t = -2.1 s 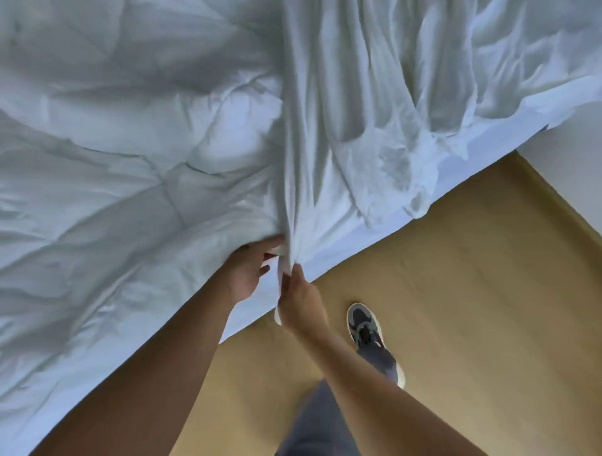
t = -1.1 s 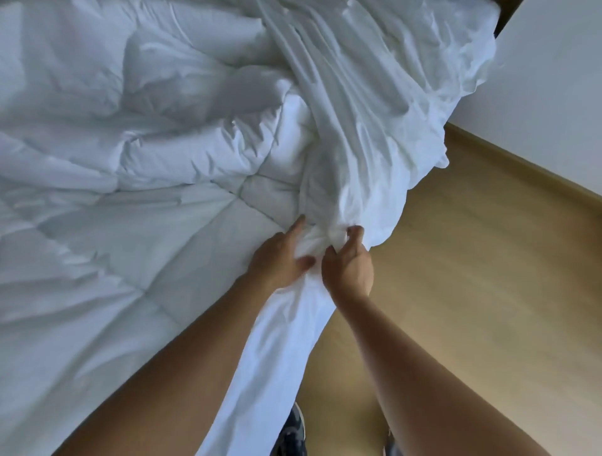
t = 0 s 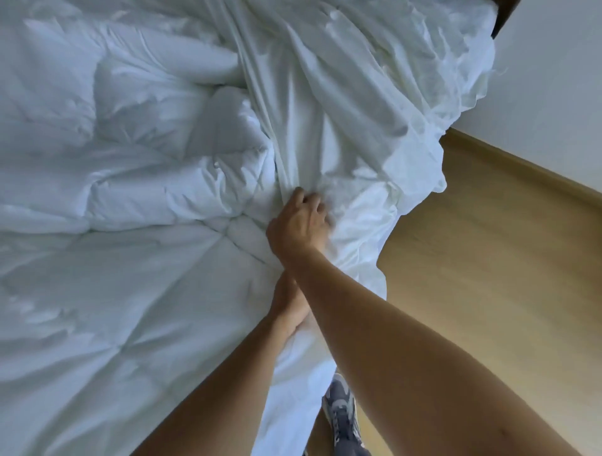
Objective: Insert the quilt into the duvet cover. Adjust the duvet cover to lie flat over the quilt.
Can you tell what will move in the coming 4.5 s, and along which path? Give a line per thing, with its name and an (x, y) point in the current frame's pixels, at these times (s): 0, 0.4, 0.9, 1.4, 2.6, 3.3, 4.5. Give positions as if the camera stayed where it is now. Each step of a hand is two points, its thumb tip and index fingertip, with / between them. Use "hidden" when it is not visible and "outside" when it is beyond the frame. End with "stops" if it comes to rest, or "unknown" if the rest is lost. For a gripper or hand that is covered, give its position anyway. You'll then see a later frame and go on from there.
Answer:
white duvet cover: (362, 118) (360, 110) (316, 136) stops
white padded quilt: (141, 226) (109, 221) (190, 222) stops
left hand: (309, 268)/(315, 274) (251, 185)/(253, 187) (180, 379)/(188, 375) unknown
right hand: (281, 219)/(296, 200) (284, 198)/(288, 204) (204, 372)/(207, 355) unknown

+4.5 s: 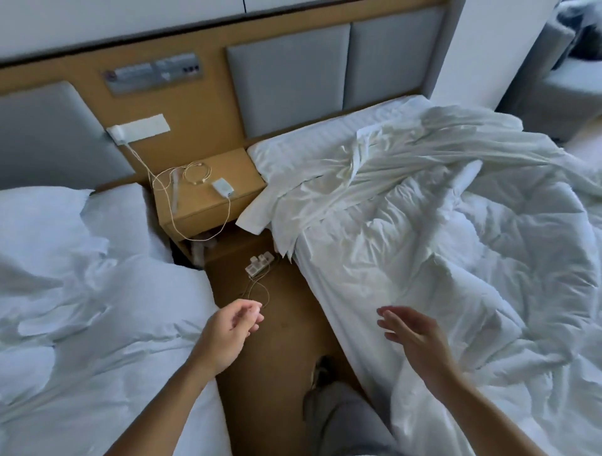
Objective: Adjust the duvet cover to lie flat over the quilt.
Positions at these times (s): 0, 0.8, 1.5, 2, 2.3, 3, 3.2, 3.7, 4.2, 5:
white duvet cover: (395, 155) (395, 155) (361, 154) (350, 159) (350, 163) (346, 154) (354, 143) (353, 141) (347, 143) (347, 159)
left hand: (255, 308)/(262, 308) (347, 182)/(340, 177) (284, 135)/(279, 126) (252, 136)/(252, 128) (296, 182)/(299, 179) (307, 189)/(308, 194) (303, 181)/(306, 187) (313, 153)/(317, 157) (313, 133)/(321, 140) (325, 223)/(334, 218)
right hand: (386, 315)/(379, 312) (352, 178)/(352, 178) (315, 151)/(328, 153) (306, 170)/(314, 172) (318, 193)/(319, 188) (315, 181)/(305, 192) (309, 173)/(304, 182) (309, 160)/(304, 169) (295, 140)/(304, 141) (363, 219)/(358, 229)

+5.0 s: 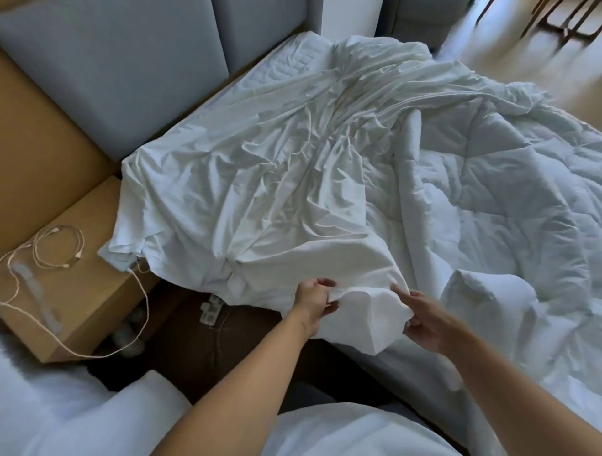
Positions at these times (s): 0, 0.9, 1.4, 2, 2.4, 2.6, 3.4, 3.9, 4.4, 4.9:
white duvet cover: (292, 169) (287, 154) (269, 146) (318, 134) (357, 121) (375, 114) (337, 116) (310, 111) (322, 108) (335, 108)
left hand: (324, 297)/(333, 284) (266, 202)/(284, 187) (195, 198)/(214, 180) (365, 209)/(386, 205) (359, 190)/(359, 196) (350, 162)/(362, 163) (325, 196)/(318, 205) (342, 165)/(341, 166) (355, 171)/(356, 163) (372, 174)/(372, 177)
right hand: (389, 288)/(385, 301) (350, 223)/(333, 252) (313, 217)/(318, 220) (356, 250)/(352, 259) (355, 244)/(348, 238) (368, 192)/(363, 188) (335, 190)/(336, 186) (339, 195)/(338, 186) (359, 201)/(357, 190) (371, 209)/(363, 199)

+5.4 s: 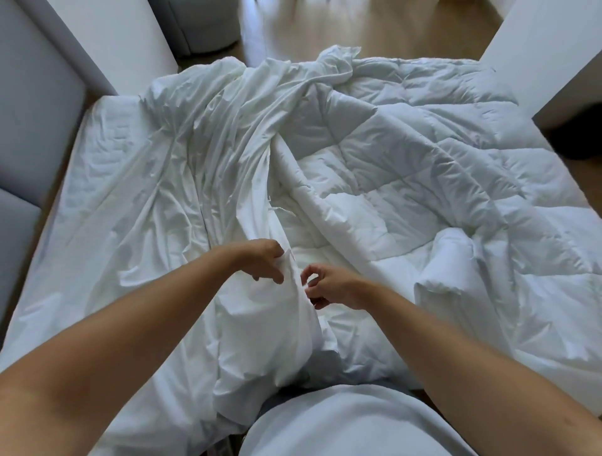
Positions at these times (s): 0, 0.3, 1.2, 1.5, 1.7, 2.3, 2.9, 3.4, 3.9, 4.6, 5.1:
white duvet cover: (212, 207) (214, 196) (204, 191) (213, 198) (218, 197) (217, 175) (213, 174) (199, 167) (205, 166) (206, 167) (199, 155)
left hand: (280, 279)/(271, 269) (271, 282)/(278, 259) (237, 261)/(234, 265) (251, 271)/(251, 274) (253, 262)/(248, 263) (223, 242)/(226, 237) (236, 205)/(237, 212) (229, 172)/(246, 186) (235, 180)/(243, 186) (234, 193)/(248, 195) (235, 224)/(230, 207)
right hand: (304, 294)/(301, 286) (278, 278)/(260, 236) (268, 261)/(265, 247) (267, 255)/(268, 249) (264, 259)/(267, 250) (266, 226)/(263, 218) (249, 209)/(240, 209) (255, 214)/(240, 219) (265, 208)/(255, 217) (256, 186)/(258, 215) (244, 207)/(248, 212)

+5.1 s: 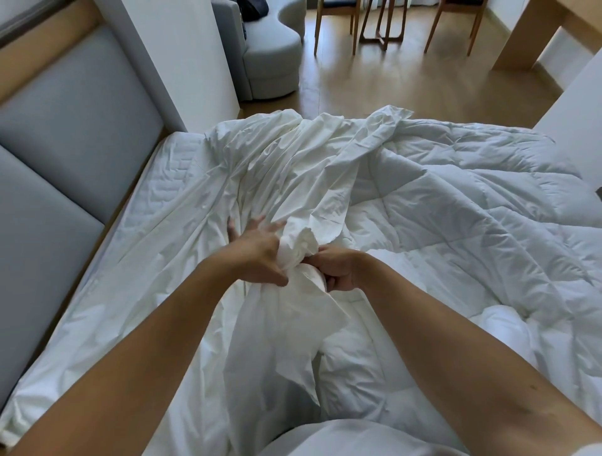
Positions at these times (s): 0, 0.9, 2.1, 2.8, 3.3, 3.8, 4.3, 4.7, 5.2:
white duvet cover: (259, 212) (271, 218) (270, 220) (260, 227) (261, 229) (270, 225) (272, 231) (273, 239) (285, 239)
left hand: (282, 284)/(278, 263) (310, 236)/(307, 249) (313, 247)/(309, 252) (295, 300)/(303, 281) (298, 272)/(300, 265) (291, 243)/(298, 244) (286, 242)/(296, 237) (304, 272)/(308, 268) (314, 289)/(316, 282)
right hand: (292, 264)/(295, 271) (307, 276)/(299, 266) (308, 269)/(302, 259) (314, 265)/(304, 256) (304, 266)/(300, 257) (300, 284)/(294, 265) (300, 267)/(295, 261) (303, 252)/(295, 247) (312, 258)/(307, 252)

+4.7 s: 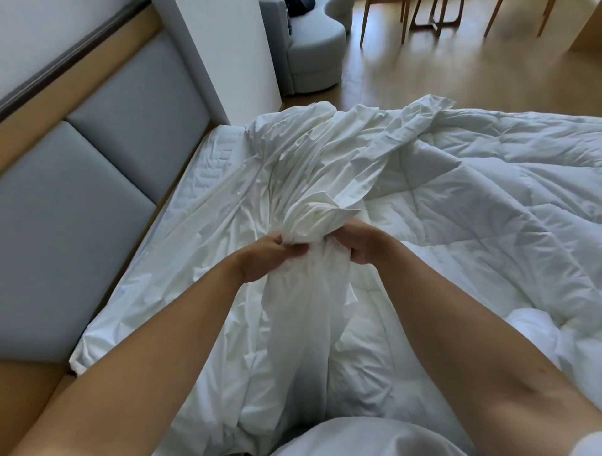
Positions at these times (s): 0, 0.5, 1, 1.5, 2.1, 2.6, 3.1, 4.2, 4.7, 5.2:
white duvet cover: (282, 216) (293, 217) (296, 214) (291, 219) (285, 211) (280, 207) (271, 208) (268, 223) (277, 211) (280, 213)
left hand: (307, 247)/(312, 244) (315, 263)/(319, 258) (328, 249)/(331, 246) (323, 252)/(325, 253) (299, 242)/(301, 244) (310, 244)/(314, 240) (301, 238)/(306, 236) (299, 242)/(305, 241) (309, 238)/(314, 234) (309, 249)/(313, 243)
right hand: (309, 230)/(304, 226) (318, 236)/(316, 232) (324, 227)/(317, 230) (321, 229)/(319, 233) (314, 239)/(317, 240) (311, 229)/(311, 232) (299, 221)/(297, 217) (310, 253)/(304, 253) (313, 250)/(313, 248) (317, 246)/(318, 244)

